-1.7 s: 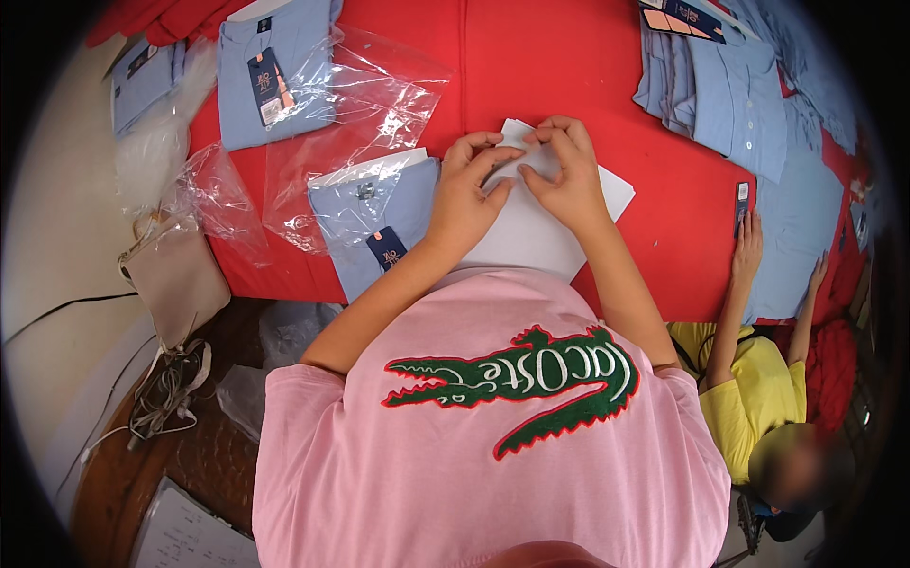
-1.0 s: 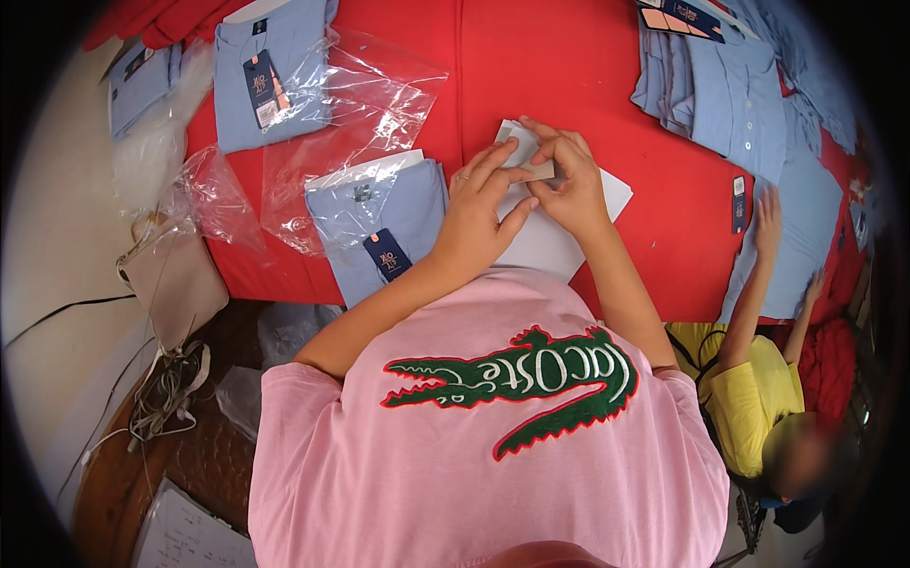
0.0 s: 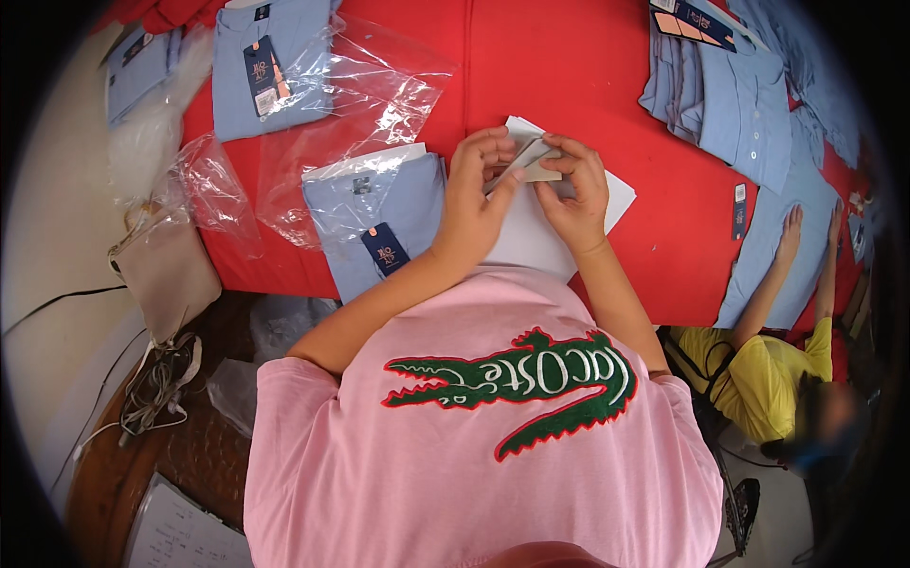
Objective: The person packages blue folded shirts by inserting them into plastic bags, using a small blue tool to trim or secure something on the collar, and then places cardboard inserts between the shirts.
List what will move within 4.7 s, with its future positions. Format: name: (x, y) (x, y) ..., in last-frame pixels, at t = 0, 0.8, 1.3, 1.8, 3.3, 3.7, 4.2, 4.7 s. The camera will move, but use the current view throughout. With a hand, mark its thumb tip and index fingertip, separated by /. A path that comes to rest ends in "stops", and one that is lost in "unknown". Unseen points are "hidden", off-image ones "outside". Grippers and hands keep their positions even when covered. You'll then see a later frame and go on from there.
left hand: (518, 169)/(525, 161) (520, 151)/(524, 146) (507, 151)/(502, 132) (500, 161)/(501, 138) (498, 180)/(516, 161) (500, 183)/(519, 163) (502, 183)/(521, 165) (504, 163)/(493, 141)
right hand: (539, 175)/(549, 163) (537, 171)/(548, 140) (536, 176)/(545, 141) (535, 170)/(540, 114) (536, 172)/(549, 152) (538, 174)/(551, 155) (539, 174)/(550, 146) (545, 166)/(546, 145)

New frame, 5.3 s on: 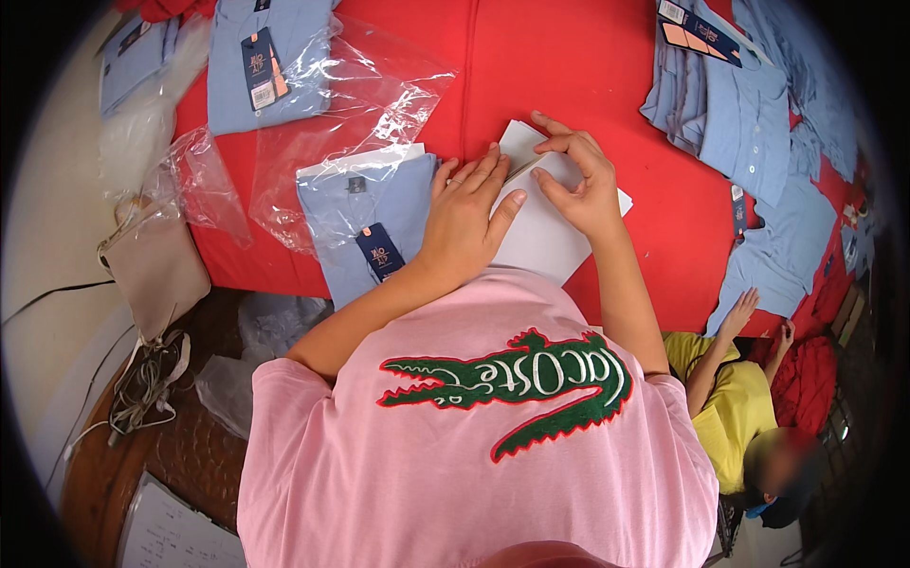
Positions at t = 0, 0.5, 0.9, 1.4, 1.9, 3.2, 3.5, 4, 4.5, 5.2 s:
bunch of white cardboard inserts: (536, 224) (534, 223) (536, 219) (540, 231) (660, 384) (819, 311) stops
left hand: (517, 195)/(504, 161) (519, 203)/(508, 166) (520, 191)/(502, 150) (526, 205)/(520, 161) (527, 240)/(534, 225) (501, 194)/(501, 153) (496, 200)/(496, 157) (491, 195)/(491, 151) (497, 202)/(513, 173) (498, 201)/(515, 169)
right hand: (541, 173)/(542, 150) (543, 172)/(544, 151) (543, 174)/(549, 154) (538, 177)/(545, 149) (652, 291)/(651, 265) (535, 148)/(531, 125) (529, 156)/(526, 135) (523, 150)/(525, 132) (541, 145)/(535, 128) (534, 154)/(531, 131)

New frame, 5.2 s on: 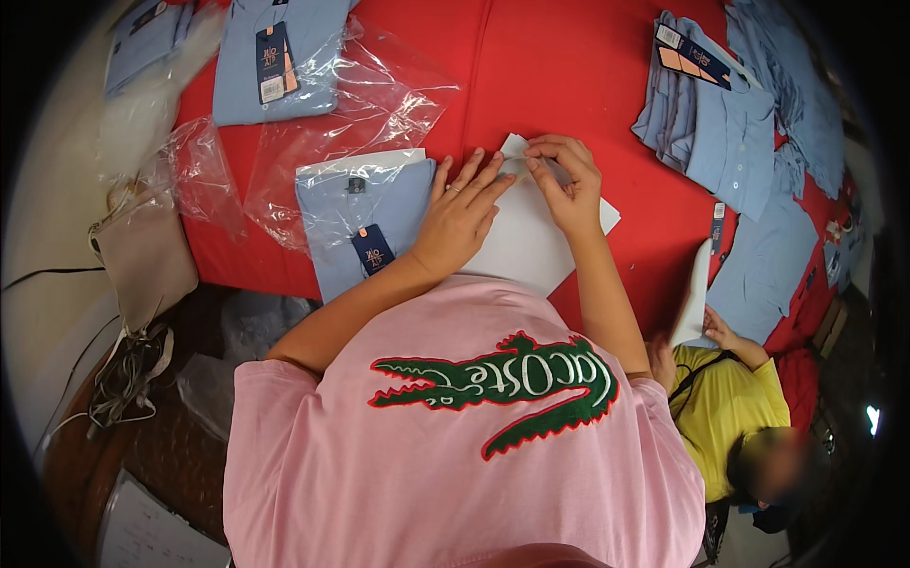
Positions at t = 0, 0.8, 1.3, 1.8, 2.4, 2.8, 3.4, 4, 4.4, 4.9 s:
right hand: (529, 164)/(528, 142) (514, 164)/(521, 133) (519, 170)/(523, 141) (519, 167)/(525, 139) (522, 168)/(535, 154) (526, 167)/(542, 158) (514, 159)/(523, 137) (518, 162)/(527, 138) (519, 163)/(536, 154) (511, 163)/(526, 140)

